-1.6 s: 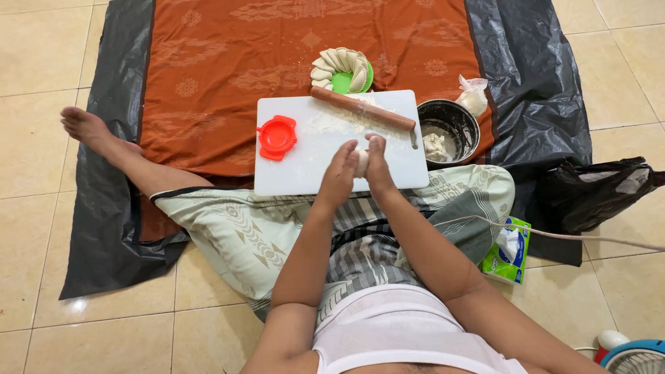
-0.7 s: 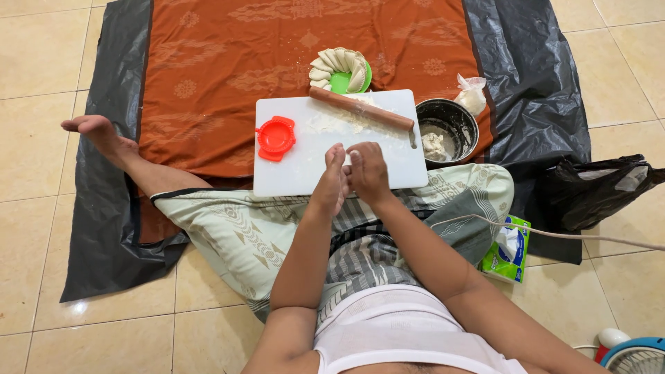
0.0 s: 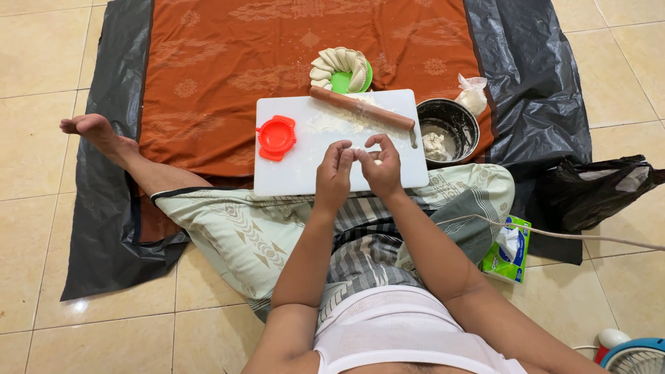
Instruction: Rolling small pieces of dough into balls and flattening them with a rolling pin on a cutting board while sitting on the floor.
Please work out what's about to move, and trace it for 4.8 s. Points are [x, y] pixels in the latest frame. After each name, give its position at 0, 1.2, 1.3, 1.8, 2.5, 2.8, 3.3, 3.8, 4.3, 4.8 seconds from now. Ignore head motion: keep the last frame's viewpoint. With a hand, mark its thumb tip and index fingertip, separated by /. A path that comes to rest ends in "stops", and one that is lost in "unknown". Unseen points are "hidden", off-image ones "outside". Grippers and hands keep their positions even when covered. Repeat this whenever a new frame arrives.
small white dough ball: [356, 155] [355, 156] [355, 156] [355, 156] [354, 155] [354, 155] [341, 159] [328, 163] [356, 156] hidden
left hand: [348, 151]/[351, 142] [335, 145]/[349, 139] [349, 147]/[356, 143] [352, 147]/[352, 138] [325, 140]/[339, 142] [341, 144]/[348, 145] [352, 151]/[351, 137] [307, 148]/[328, 154] [334, 144]/[350, 144] [348, 151]/[348, 135]
right hand: [359, 151]/[367, 146] [359, 149]/[350, 152] [357, 148]/[355, 149] [369, 145]/[360, 135] [356, 167]/[339, 154] [362, 150]/[368, 140] [373, 147]/[364, 130] [356, 157]/[345, 149] [352, 154]/[357, 145] [378, 146]/[366, 132]

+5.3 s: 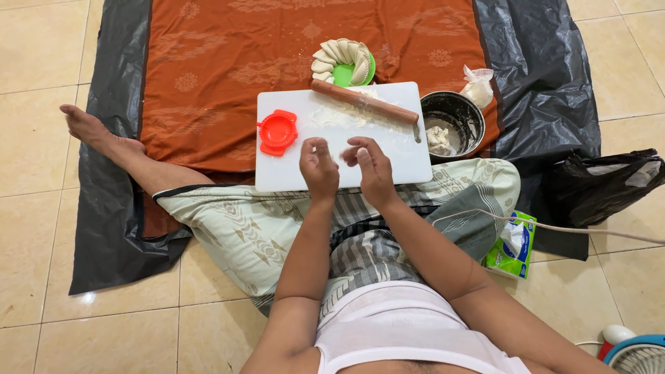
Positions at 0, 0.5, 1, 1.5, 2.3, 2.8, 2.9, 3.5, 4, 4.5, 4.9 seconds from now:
small white dough ball: hidden hidden [377, 159] hidden hidden hidden hidden [344, 153] [344, 154] [349, 149] [353, 145]
left hand: [318, 139]/[328, 144] [340, 143]/[350, 136] [352, 143]/[356, 136] [365, 121]/[365, 135] [337, 159]/[340, 152] [342, 152]/[340, 144] [334, 141]/[338, 141] [334, 138]/[340, 151] [334, 140]/[339, 153] [330, 135]/[335, 142] [348, 142]/[353, 133]
right hand: [362, 150]/[347, 141] [365, 146]/[354, 151] [385, 134]/[381, 136] [386, 136]/[379, 136] [342, 143]/[352, 138] [360, 139]/[351, 137] [364, 140]/[350, 135] [352, 149]/[343, 148] [349, 152]/[345, 147] [359, 140]/[348, 152] [368, 129]/[354, 131]

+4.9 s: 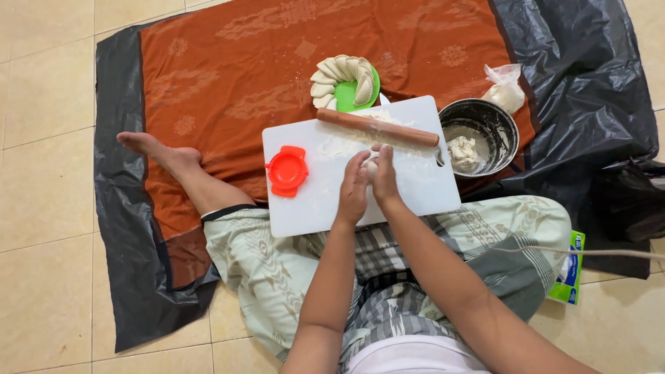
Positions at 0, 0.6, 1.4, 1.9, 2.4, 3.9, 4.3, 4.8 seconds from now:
small white dough ball: [371, 168] hidden hidden hidden hidden [373, 181] [380, 161] [375, 151]
left hand: [364, 169]/[369, 154] [338, 143]/[350, 146] [347, 177]/[356, 166] [325, 173]/[342, 183] [337, 169]/[356, 171] [339, 186]/[335, 184] [336, 185]/[336, 186] [327, 183]/[328, 184]
right hand: [387, 148]/[371, 148] [361, 166]/[346, 156] [384, 163]/[381, 191] [370, 182]/[359, 173] [377, 178]/[365, 179] [373, 178]/[377, 173] [377, 164]/[383, 155] [379, 155]/[377, 152]

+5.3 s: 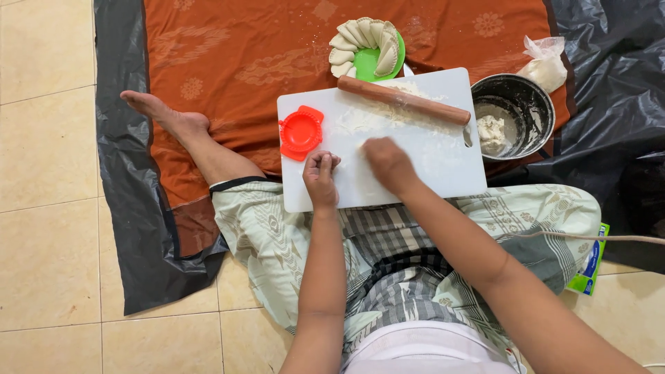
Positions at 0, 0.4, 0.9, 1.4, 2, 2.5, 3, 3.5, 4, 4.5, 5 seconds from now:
small white dough ball: [364, 152] [368, 145] [375, 136] [366, 143] [379, 141] [369, 141] [369, 151] [366, 154] [363, 158] [362, 166] [367, 155]
red plastic dumpling mold: [300, 132] [300, 132] [300, 132] [312, 117] [307, 120] [300, 119] stops
left hand: [326, 155]/[328, 155] [324, 157]/[324, 153] [325, 157]/[322, 154] [313, 146]/[304, 136] [313, 144]/[312, 135] [316, 143]/[313, 135] stops
right hand: [370, 152]/[368, 151] [360, 138]/[356, 136] [377, 138]/[376, 131] [363, 149]/[362, 133] [376, 141]/[376, 139] [369, 144]/[370, 137] [372, 143]/[367, 132] [366, 150]/[359, 133] [360, 157]/[364, 151] [356, 173]/[361, 156] [367, 156]/[366, 149]

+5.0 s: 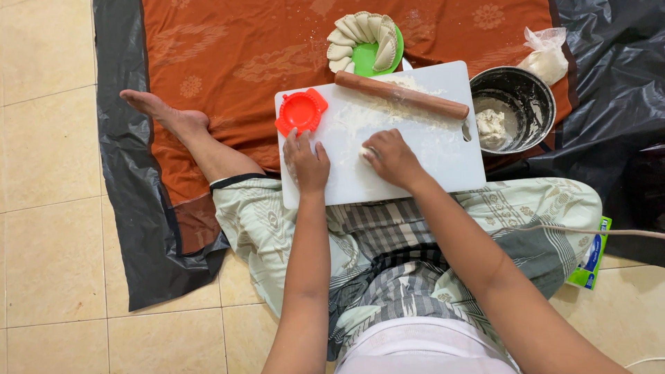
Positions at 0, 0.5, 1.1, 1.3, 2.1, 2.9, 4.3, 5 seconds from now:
small white dough ball: [367, 153] [370, 152] [373, 152] [363, 151] [375, 155] hidden hidden [397, 172]
left hand: [318, 144]/[311, 133] [320, 144]/[312, 133] [319, 143]/[311, 132] [358, 149]/[360, 138] [365, 146]/[364, 141] [363, 124]/[362, 146] [342, 145]/[361, 164] [358, 161]/[370, 150]
right hand: [367, 154]/[366, 146] [371, 149]/[365, 143] [375, 144]/[374, 138] [370, 147]/[373, 134] [383, 143]/[374, 153] [398, 145]/[377, 137] [376, 176]/[357, 150] [373, 159]/[388, 149]

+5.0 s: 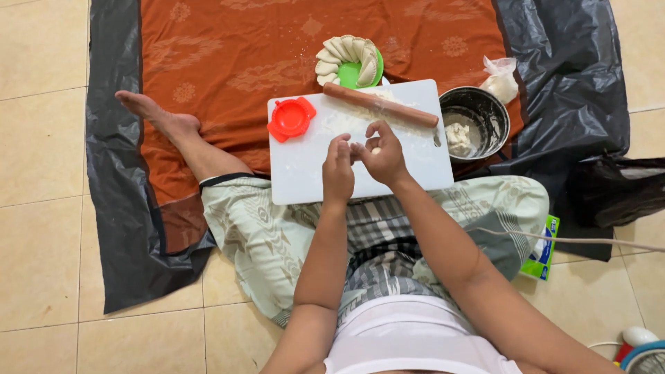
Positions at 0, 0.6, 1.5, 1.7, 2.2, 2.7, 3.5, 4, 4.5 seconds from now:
small white dough ball: [375, 151] hidden hidden hidden hidden [351, 144] stops
wooden rolling pin: [380, 105] [380, 105] [380, 105] [380, 105] [380, 105] [380, 105] [348, 140] stops
left hand: [342, 142]/[351, 136] [340, 139]/[344, 152] [313, 154]/[324, 153] [311, 159]/[320, 157] [310, 159]/[315, 158] [310, 159]/[314, 159] [325, 136]/[310, 128] [336, 108]/[316, 96] [343, 127]/[322, 109]
right hand: [354, 146]/[367, 137] [379, 153]/[359, 150] [344, 136]/[345, 133] [327, 143]/[334, 121] [357, 158]/[347, 146] [346, 173]/[338, 155] [382, 147]/[379, 134] [368, 113]/[374, 97] [373, 124]/[377, 103]

